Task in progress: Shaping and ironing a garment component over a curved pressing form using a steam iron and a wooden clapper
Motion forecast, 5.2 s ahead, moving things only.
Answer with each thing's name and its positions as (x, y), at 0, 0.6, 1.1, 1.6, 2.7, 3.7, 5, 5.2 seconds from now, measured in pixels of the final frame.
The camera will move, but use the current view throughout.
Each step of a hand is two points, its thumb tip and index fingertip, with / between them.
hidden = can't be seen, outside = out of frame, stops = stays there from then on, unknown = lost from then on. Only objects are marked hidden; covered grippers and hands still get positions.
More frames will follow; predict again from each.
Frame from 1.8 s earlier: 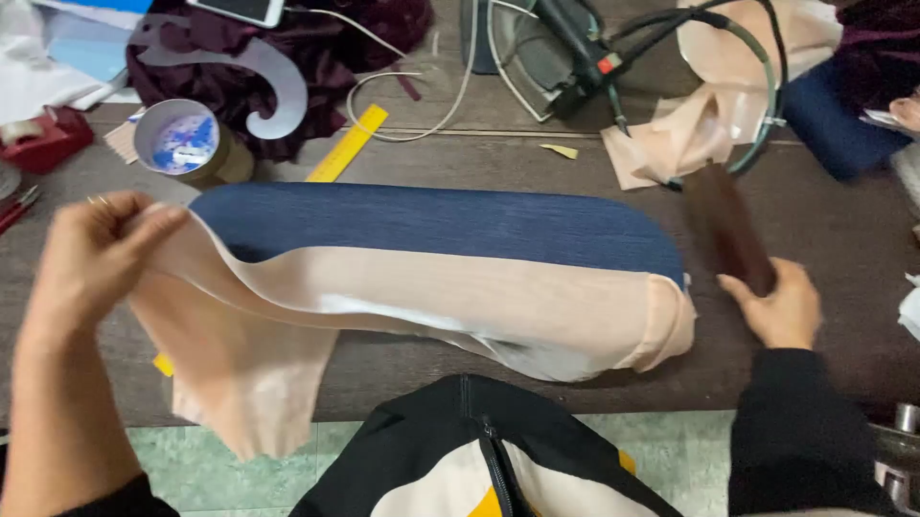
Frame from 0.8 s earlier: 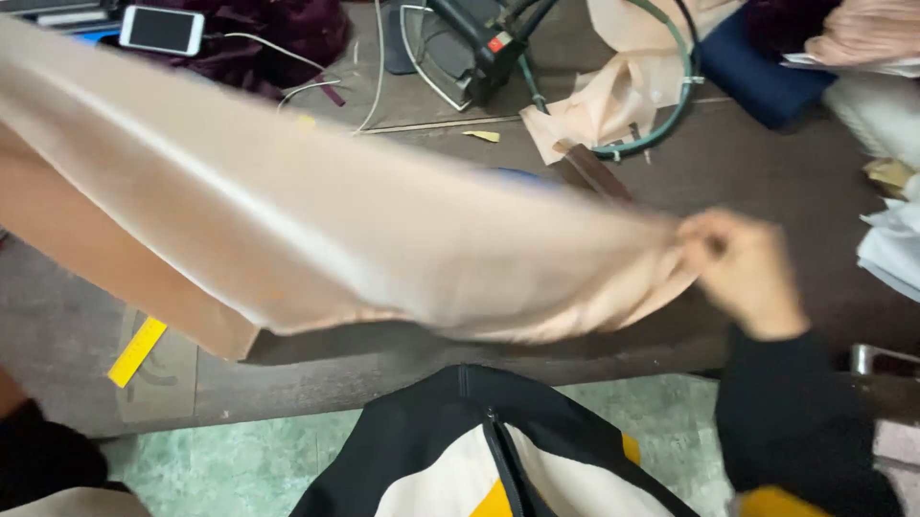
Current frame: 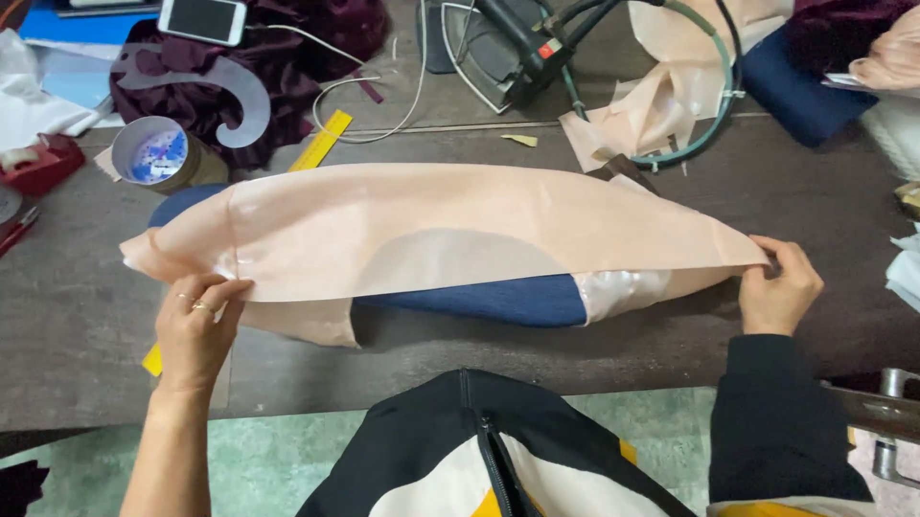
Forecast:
peach satin garment piece: (438, 237) (423, 239) (440, 256) (612, 310) (499, 291) (503, 280) (497, 284) (493, 288)
steam iron with red knob: (506, 49) (506, 49) (506, 49) (506, 49) (506, 49) (506, 49) (653, 193) (634, 229)
left hand: (240, 283)/(242, 282) (240, 278)/(238, 272) (276, 303)/(275, 287) (306, 275)/(317, 288) (327, 219)/(320, 230) (318, 220)/(299, 241) (317, 228)/(301, 245) (316, 228)/(298, 246)
right hand: (760, 251)/(753, 241) (515, 295)/(538, 238) (596, 226)/(574, 209) (824, 189)/(824, 185) (570, 203)/(575, 210) (624, 159)/(627, 156) (665, 158)/(689, 175) (636, 212)/(658, 222)

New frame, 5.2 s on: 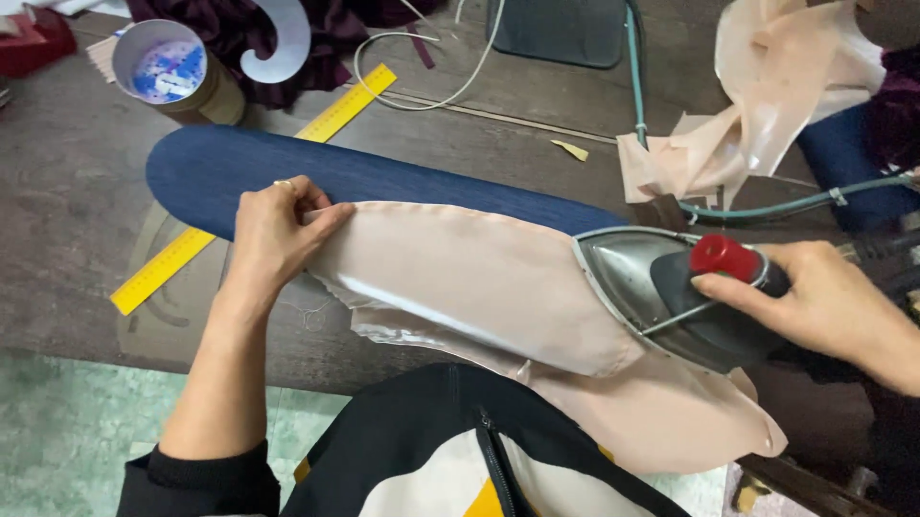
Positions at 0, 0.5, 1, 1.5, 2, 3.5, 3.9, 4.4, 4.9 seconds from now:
peach satin garment piece: (525, 316) (521, 325) (501, 324) (494, 320) (511, 302) (532, 315) (550, 317) (532, 322) (515, 330)
dark wooden clapper: hidden hidden hidden hidden hidden (679, 246) (749, 192) (729, 202) (762, 221)
steam iron with red knob: (690, 294) (602, 253) (444, 215) (433, 205) (665, 235) (571, 44) stops
left hand: (349, 207)/(325, 222) (336, 209)/(313, 224) (284, 209)/(265, 206) (290, 214)/(261, 216) (305, 214)/(280, 210) (307, 219)/(287, 211) (308, 221)/(289, 216) stops
right hand: (703, 282)/(717, 295) (603, 239)/(656, 254) (407, 210)/(494, 202) (393, 204)/(480, 185) (670, 188)/(728, 217) (682, 283)/(709, 259) (746, 258)/(770, 214) (748, 263)/(715, 237) (766, 265)/(763, 215)

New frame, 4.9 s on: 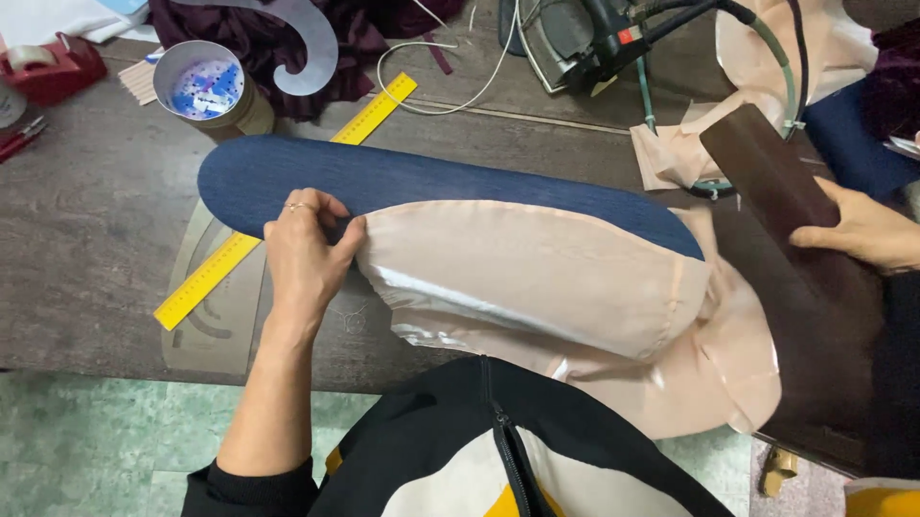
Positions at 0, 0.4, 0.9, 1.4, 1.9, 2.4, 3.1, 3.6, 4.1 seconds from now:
peach satin garment piece: (568, 309) (559, 303) (523, 303) (546, 292) (585, 292) (588, 296) (596, 321) (626, 333) (623, 337)
dark wooden clapper: (783, 194) (574, 168) (483, 203) (583, 197) (762, 181) (778, 224) (872, 240) stops
left hand: (360, 222)/(343, 220) (360, 222)/(342, 218) (339, 225)/(326, 215) (350, 222)/(341, 216) (353, 224)/(353, 222) (351, 227)/(352, 223) (618, 259)/(627, 220) (670, 268)/(660, 280) (663, 276)/(652, 280)
right hand: (792, 236)/(783, 189) (603, 225)/(600, 142) (475, 235)/(444, 176) (590, 243)/(589, 169) (749, 222)/(774, 179) (759, 246)/(801, 226) (670, 280)/(673, 281) (693, 274)/(698, 265) (685, 277)/(683, 278)

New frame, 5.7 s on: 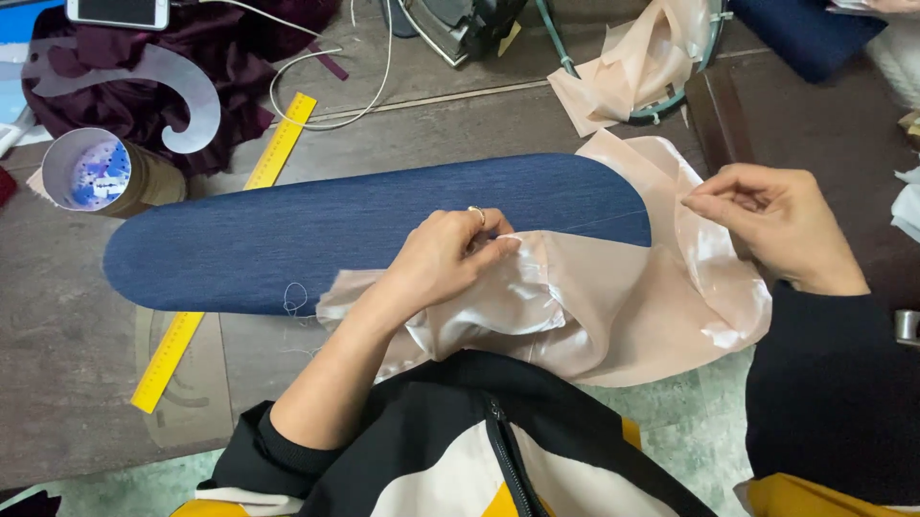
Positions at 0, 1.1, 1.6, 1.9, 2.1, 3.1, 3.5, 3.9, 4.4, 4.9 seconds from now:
peach satin garment piece: (561, 302) (544, 298) (545, 297) (542, 304) (539, 290) (526, 281) (531, 281) (533, 279) (503, 265) (456, 250)
steam iron with red knob: (467, 23) (467, 23) (467, 23) (467, 23) (467, 23) (467, 23) (467, 23) (467, 23) (467, 23) outside
left hand: (513, 243)/(507, 249) (470, 239)/(467, 241) (479, 232)/(477, 230) (509, 232)/(506, 230) (490, 240)/(485, 231) (369, 228)/(341, 237) (368, 230)/(336, 240) (366, 236)/(325, 241) (334, 247)/(292, 252) (329, 247)/(299, 258)

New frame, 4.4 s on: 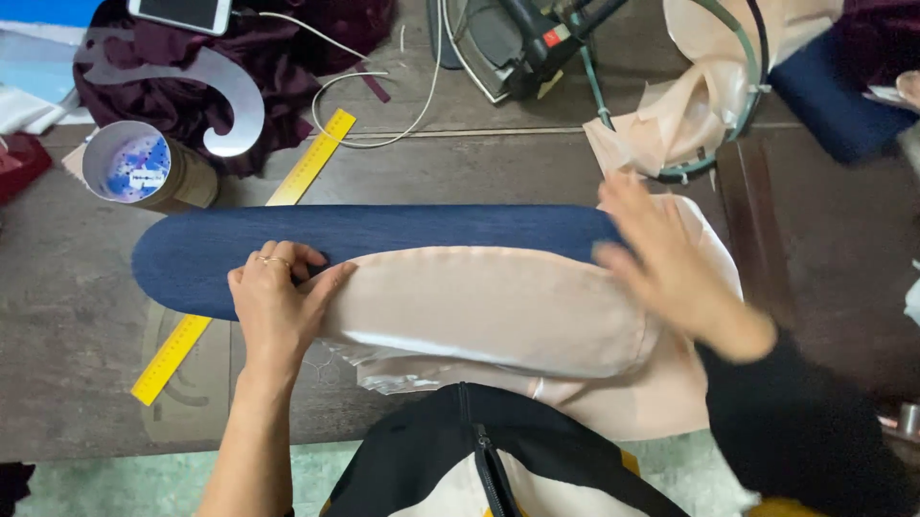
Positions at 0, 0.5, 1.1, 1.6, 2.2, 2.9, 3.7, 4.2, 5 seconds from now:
peach satin garment piece: (532, 323) (486, 300) (518, 327) (508, 339) (475, 362) (461, 372) (504, 356) (482, 329) (529, 337)
dark wooden clapper: (755, 230) (755, 230) (755, 230) hidden hidden hidden hidden hidden (720, 231)
steam iron with red knob: (515, 43) (507, 30) (641, 148) (648, 293) (511, 268) (339, 290) (679, 278) (528, 52) (504, 56)
left hand: (359, 269)/(317, 269) (354, 269)/(323, 276) (349, 268)/(320, 272) (351, 270)/(318, 282) (324, 282)/(297, 283) (230, 307)/(219, 317) (301, 297)/(276, 300) (303, 304)/(285, 307) (300, 295)/(290, 292)
right hand: (606, 255)/(598, 193) outside/(498, 5) (672, 77)/(759, 145) (662, 285)/(695, 281) (511, 261)/(593, 255) (310, 301)/(392, 256) (693, 231)/(755, 266) (512, 3)/(531, 3) (724, 275)/(746, 239)

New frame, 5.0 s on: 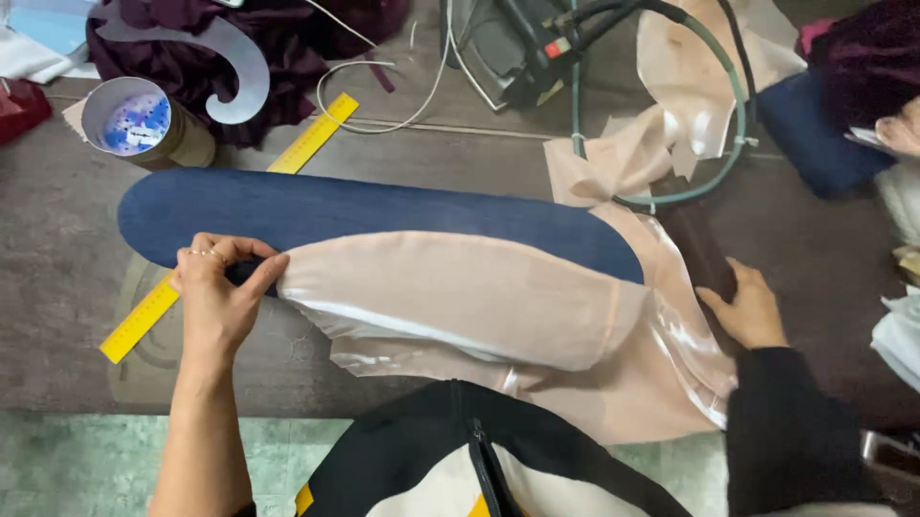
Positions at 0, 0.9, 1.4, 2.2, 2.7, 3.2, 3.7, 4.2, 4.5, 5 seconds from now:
peach satin garment piece: (503, 316) (474, 333) (451, 334) (461, 330) (471, 326) (484, 325) (470, 321) (451, 328) (431, 334) (431, 334)
dark wooden clapper: (700, 247) (432, 231) (364, 242) (417, 191) (498, 253) (586, 219) (519, 232) (454, 249) (368, 243) (374, 257)
left hand: (284, 258)/(275, 255) (271, 261)/(275, 258) (192, 270)/(176, 274) (338, 299)/(329, 272) (348, 285)/(344, 258) (355, 282)/(350, 254) (351, 282)/(344, 256) (279, 293)/(274, 278) (271, 296)/(243, 294) (261, 302)/(258, 303)
right hand: (701, 291)/(725, 258) (498, 266)/(490, 202) (405, 260)/(365, 210) (469, 232)/(451, 163) (515, 284)/(507, 218) (620, 285)/(635, 206) (551, 279)/(555, 210) (473, 282)/(466, 222) (421, 282)/(388, 214) (405, 287)/(377, 229)

